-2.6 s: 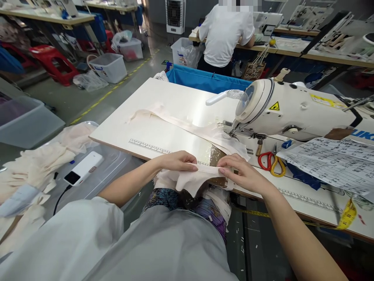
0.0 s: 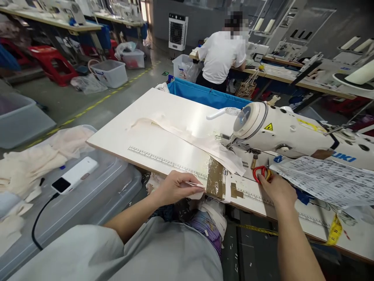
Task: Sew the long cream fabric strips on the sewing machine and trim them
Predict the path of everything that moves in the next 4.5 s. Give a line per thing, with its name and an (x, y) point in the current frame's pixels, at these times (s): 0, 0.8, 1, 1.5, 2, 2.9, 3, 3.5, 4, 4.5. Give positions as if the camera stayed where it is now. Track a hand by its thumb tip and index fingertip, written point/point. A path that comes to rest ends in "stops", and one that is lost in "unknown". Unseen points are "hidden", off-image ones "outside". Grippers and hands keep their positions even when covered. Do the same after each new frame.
red and yellow scissors: (262, 172) (225, 208) (224, 206) (220, 205) (222, 208) (223, 205) (240, 196) (261, 170) stops
cream fabric strip: (196, 190) (186, 202) (186, 202) (187, 204) (187, 205) (188, 205) (187, 204) (188, 197) (164, 223) hidden
left hand: (204, 189)/(201, 190) (201, 198)/(200, 196) (200, 197)/(199, 196) (201, 200)/(198, 199) (202, 199)/(196, 199) (203, 198)/(198, 200) (202, 197)/(197, 198) (192, 200)/(188, 203) (172, 208)/(172, 192) (142, 178)/(146, 172)
right hand: (259, 173)/(265, 180) (222, 208)/(235, 211) (222, 206)/(236, 211) (220, 203)/(231, 209) (221, 206)/(232, 213) (217, 204)/(232, 214) (230, 194)/(242, 203) (215, 205)/(210, 211) (177, 202)/(174, 200) (187, 209)/(184, 198)

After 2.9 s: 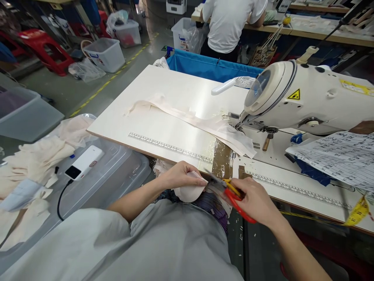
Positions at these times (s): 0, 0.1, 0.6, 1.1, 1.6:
red and yellow scissors: (229, 190) (250, 180) (277, 152) stops
cream fabric strip: (191, 190) (190, 189) (190, 183) (169, 206) hidden
left hand: (207, 184)/(202, 185) (206, 182)/(201, 183) (194, 186)/(191, 189) (176, 192)/(176, 177) (146, 164)/(150, 158)
right hand: (222, 189)/(240, 198) (238, 178)/(251, 187) (221, 189)/(216, 194) (182, 186)/(180, 184) (193, 192)/(189, 182)

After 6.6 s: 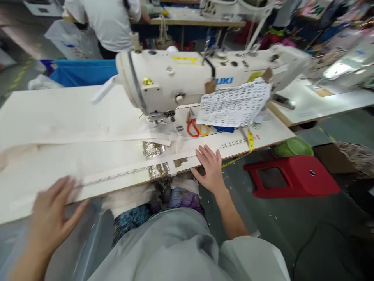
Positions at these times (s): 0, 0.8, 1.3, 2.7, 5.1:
cream fabric strip: (143, 162) (145, 191) hidden hidden hidden
cream fabric strip: hidden hidden (167, 203) (128, 162) (120, 177)
left hand: (89, 199)/(83, 181) (107, 211)/(109, 203) (166, 197)/(168, 204) (25, 204)/(39, 187) unknown
right hand: (193, 166)/(195, 153) (179, 187)/(180, 190) (173, 198)/(172, 200) (199, 158)/(191, 151) (187, 169)/(184, 157)

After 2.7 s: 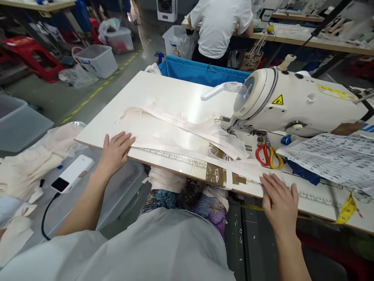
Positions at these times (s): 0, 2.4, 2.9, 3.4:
cream fabric strip: (199, 155) (185, 162) (195, 164) (194, 163)
right hand: (268, 190)/(260, 177) (246, 192)/(248, 178) (258, 189)/(259, 178) (253, 192)/(260, 180)

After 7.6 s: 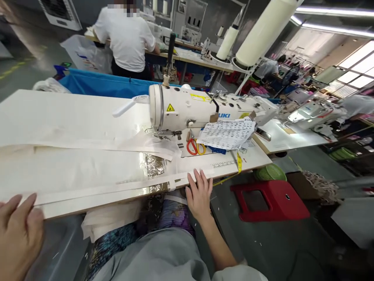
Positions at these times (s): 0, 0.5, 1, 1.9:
cream fabric strip: (117, 187) (127, 183) (134, 181) hidden
right hand: (188, 188)/(187, 173) (197, 177)/(197, 167) (185, 185)/(187, 171) (164, 216)/(167, 221)

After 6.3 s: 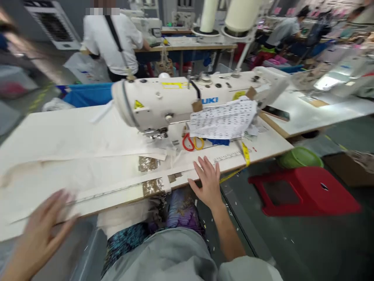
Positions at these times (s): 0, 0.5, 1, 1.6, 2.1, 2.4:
cream fabric strip: (137, 180) (126, 209) hidden hidden hidden hidden
left hand: (77, 217)/(79, 194) (70, 236)/(77, 227) (113, 205)/(116, 198) (111, 224)/(116, 212) (95, 160)/(99, 154) (88, 164)/(96, 160)
right hand: (190, 177)/(192, 164) (170, 206)/(165, 204) (190, 147)/(192, 144) (201, 144)/(199, 138) (201, 147)/(204, 148) (201, 146)/(204, 145)

